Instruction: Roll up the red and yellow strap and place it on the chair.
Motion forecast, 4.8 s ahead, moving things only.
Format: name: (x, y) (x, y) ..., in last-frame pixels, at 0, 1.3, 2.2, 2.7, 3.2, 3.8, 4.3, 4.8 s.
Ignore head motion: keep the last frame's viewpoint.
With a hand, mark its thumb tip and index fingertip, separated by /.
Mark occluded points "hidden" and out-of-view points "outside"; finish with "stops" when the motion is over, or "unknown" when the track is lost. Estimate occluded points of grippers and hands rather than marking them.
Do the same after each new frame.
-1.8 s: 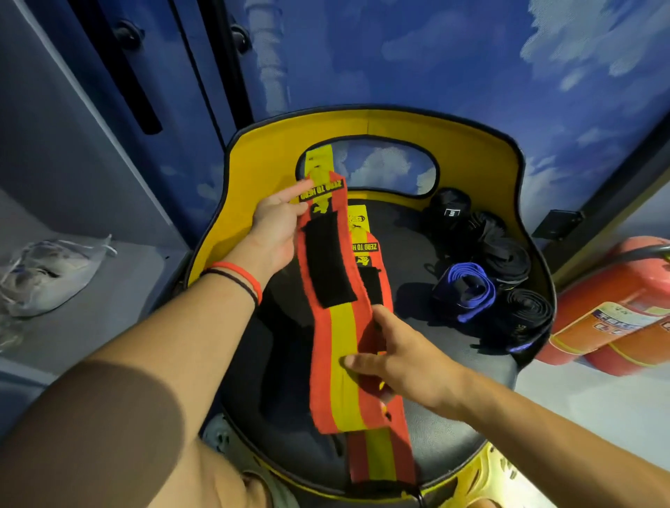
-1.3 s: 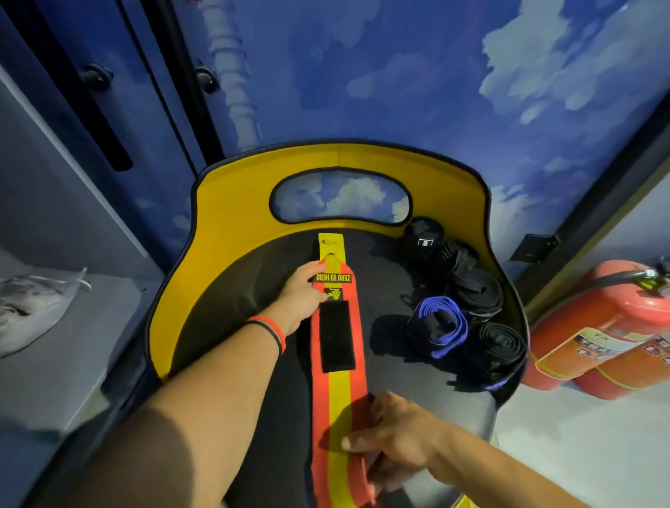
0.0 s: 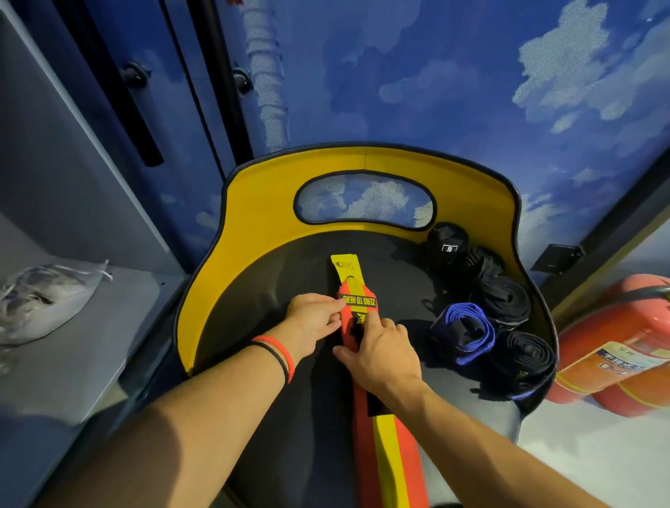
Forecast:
red and yellow strap: (375, 393) (342, 374) (360, 352) (363, 357) (367, 364) (367, 378) (366, 371) (366, 368)
red and yellow strap: hidden (348, 371) (365, 354) (372, 382) hidden hidden hidden hidden
left hand: (344, 305)/(339, 306) (328, 308)/(336, 280) (336, 297)/(341, 266) (355, 348)/(365, 321) (363, 419)/(359, 381) outside/(370, 482) outside/(370, 495) outside/(366, 489)
right hand: (334, 344)/(364, 321) (348, 334)/(354, 330) (363, 380)/(354, 327) (357, 436)/(355, 370) outside/(388, 476) (398, 506)/(389, 507) (397, 490)/(395, 493) (399, 497)/(398, 488)

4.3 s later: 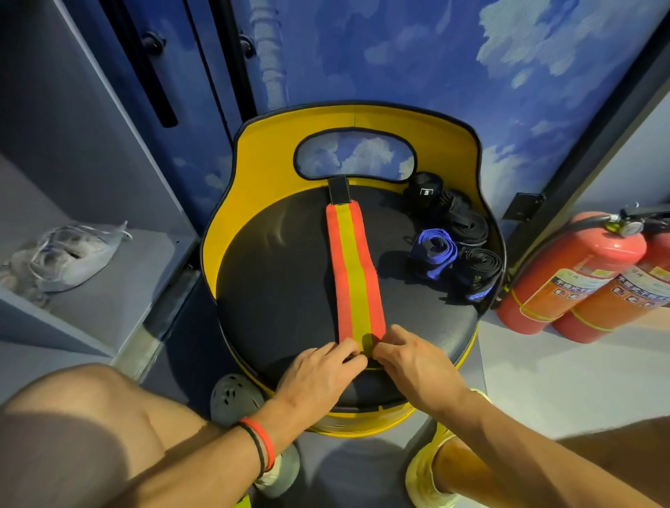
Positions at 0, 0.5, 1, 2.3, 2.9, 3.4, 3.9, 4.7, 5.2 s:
left hand: (350, 374)/(358, 362) (357, 372)/(355, 360) (354, 339)/(353, 337) (348, 331)/(344, 322) (352, 338)/(349, 333) (353, 326)/(351, 326) (354, 343)/(348, 332) (352, 308)/(341, 308) (345, 303)/(341, 324)
right hand: (378, 357)/(377, 361) (380, 363)/(380, 361) (376, 339)/(383, 342) (377, 347)/(373, 324) (375, 333)/(379, 337) (373, 347)/(372, 327) (372, 335)/(376, 329) (373, 339)/(363, 318) (373, 323)/(366, 316)

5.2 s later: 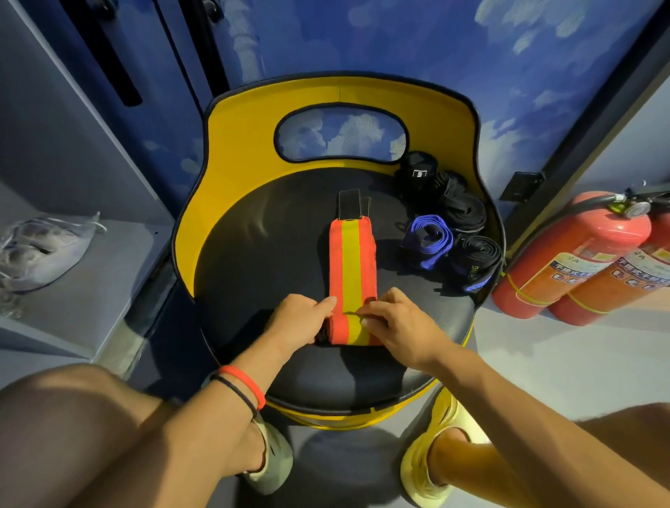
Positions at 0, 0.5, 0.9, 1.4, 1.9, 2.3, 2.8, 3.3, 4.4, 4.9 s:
red and yellow strap: (353, 277) (355, 271) (357, 270) (351, 275) (344, 284) (341, 276) (343, 274) (339, 292) (342, 286) (343, 285)
left hand: (333, 299)/(329, 322) (343, 317)/(338, 292) (341, 312)/(341, 291) (342, 297)/(331, 314) (332, 294)/(316, 323) (331, 289)/(317, 289) (325, 282)/(328, 282) (324, 293)/(313, 326) (336, 283)/(327, 274) (330, 268)/(327, 296)
right hand: (363, 321)/(356, 313) (361, 304)/(376, 317) (354, 340)/(364, 303) (352, 333)/(360, 307) (346, 305)/(371, 327) (348, 290)/(363, 299) (350, 303)/(359, 282) (345, 340)/(346, 311) (342, 329)/(349, 278) (340, 314)/(354, 272)

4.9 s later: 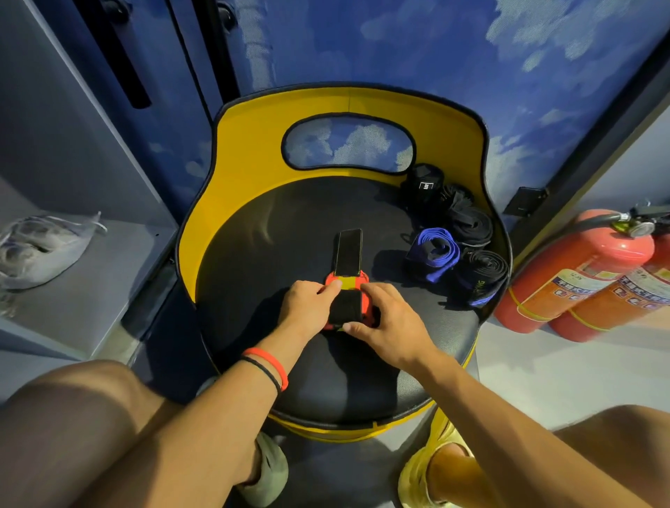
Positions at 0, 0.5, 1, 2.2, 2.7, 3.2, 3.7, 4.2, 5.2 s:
red and yellow strap: (348, 295) (351, 316) (348, 317) (352, 323) (352, 304) (350, 293) (371, 295) (374, 232) (418, 219)
left hand: (335, 278)/(331, 306) (339, 298)/(336, 311) (342, 285)/(329, 319) (345, 282)/(330, 318) (328, 292)/(323, 313) (356, 321)/(331, 278) (375, 324)/(358, 269) (382, 257)/(364, 216) (373, 248)/(375, 214)
right hand: (344, 326)/(359, 283) (348, 325)/(361, 326) (346, 330)/(361, 303) (360, 309)/(368, 293) (349, 316)/(360, 273) (354, 317)/(358, 280) (370, 323)/(374, 283) (412, 287)/(429, 245) (409, 277)/(425, 231)

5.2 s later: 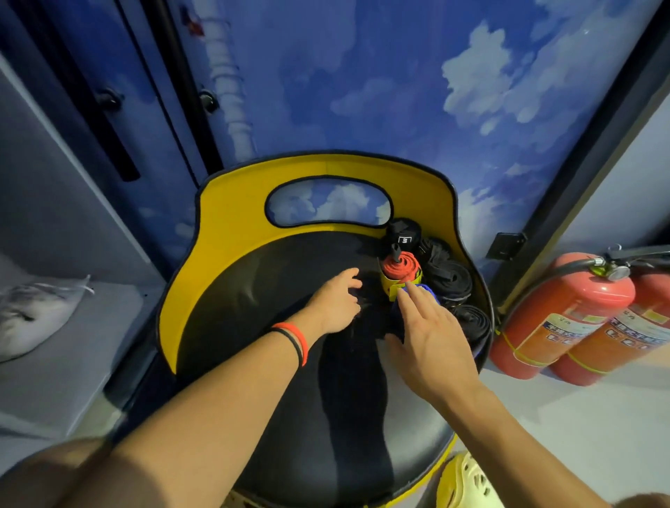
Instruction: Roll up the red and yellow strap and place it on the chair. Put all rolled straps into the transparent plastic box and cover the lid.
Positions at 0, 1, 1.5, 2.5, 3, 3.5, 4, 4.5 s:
transparent plastic box: hidden hidden hidden (192, 291) (316, 330) (330, 336) (334, 346) (332, 354)
rolled blue strap: (417, 297) (417, 297) (417, 297) (417, 297) (417, 297) (408, 303) (356, 287) (305, 305)

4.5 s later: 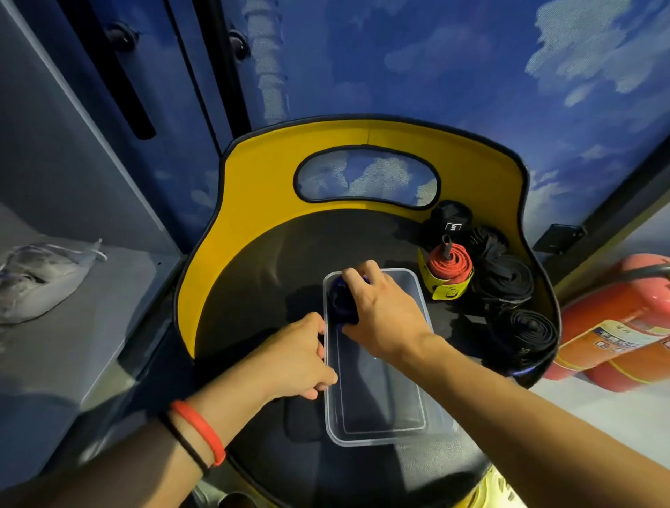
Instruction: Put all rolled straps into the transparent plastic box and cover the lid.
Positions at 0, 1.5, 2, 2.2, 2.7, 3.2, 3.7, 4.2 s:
transparent plastic box: (379, 361) (398, 364) (408, 373) (413, 361) (413, 358) (418, 339) (411, 354) (411, 356)
rolled blue strap: (343, 297) (371, 303) (373, 317) (369, 315) (365, 321) (364, 329) (357, 339) (354, 344)
rolled black strap: (522, 339) (463, 316) (406, 301) (399, 297) (384, 291) (370, 292) (357, 300) (357, 300)
left hand: (334, 378)/(333, 333) (367, 315)/(359, 290) (366, 325)/(370, 276) (362, 324)/(364, 284) (354, 330)/(363, 294) (366, 346)/(370, 263) (354, 355)/(358, 278) (355, 358)/(350, 279)
right hand: (345, 326)/(347, 281) (449, 344)/(459, 292) (388, 316)/(414, 290) (387, 311)/(404, 281) (395, 315)/(392, 273) (381, 307)/(368, 277) (479, 291)/(456, 237) (441, 293)/(436, 249)

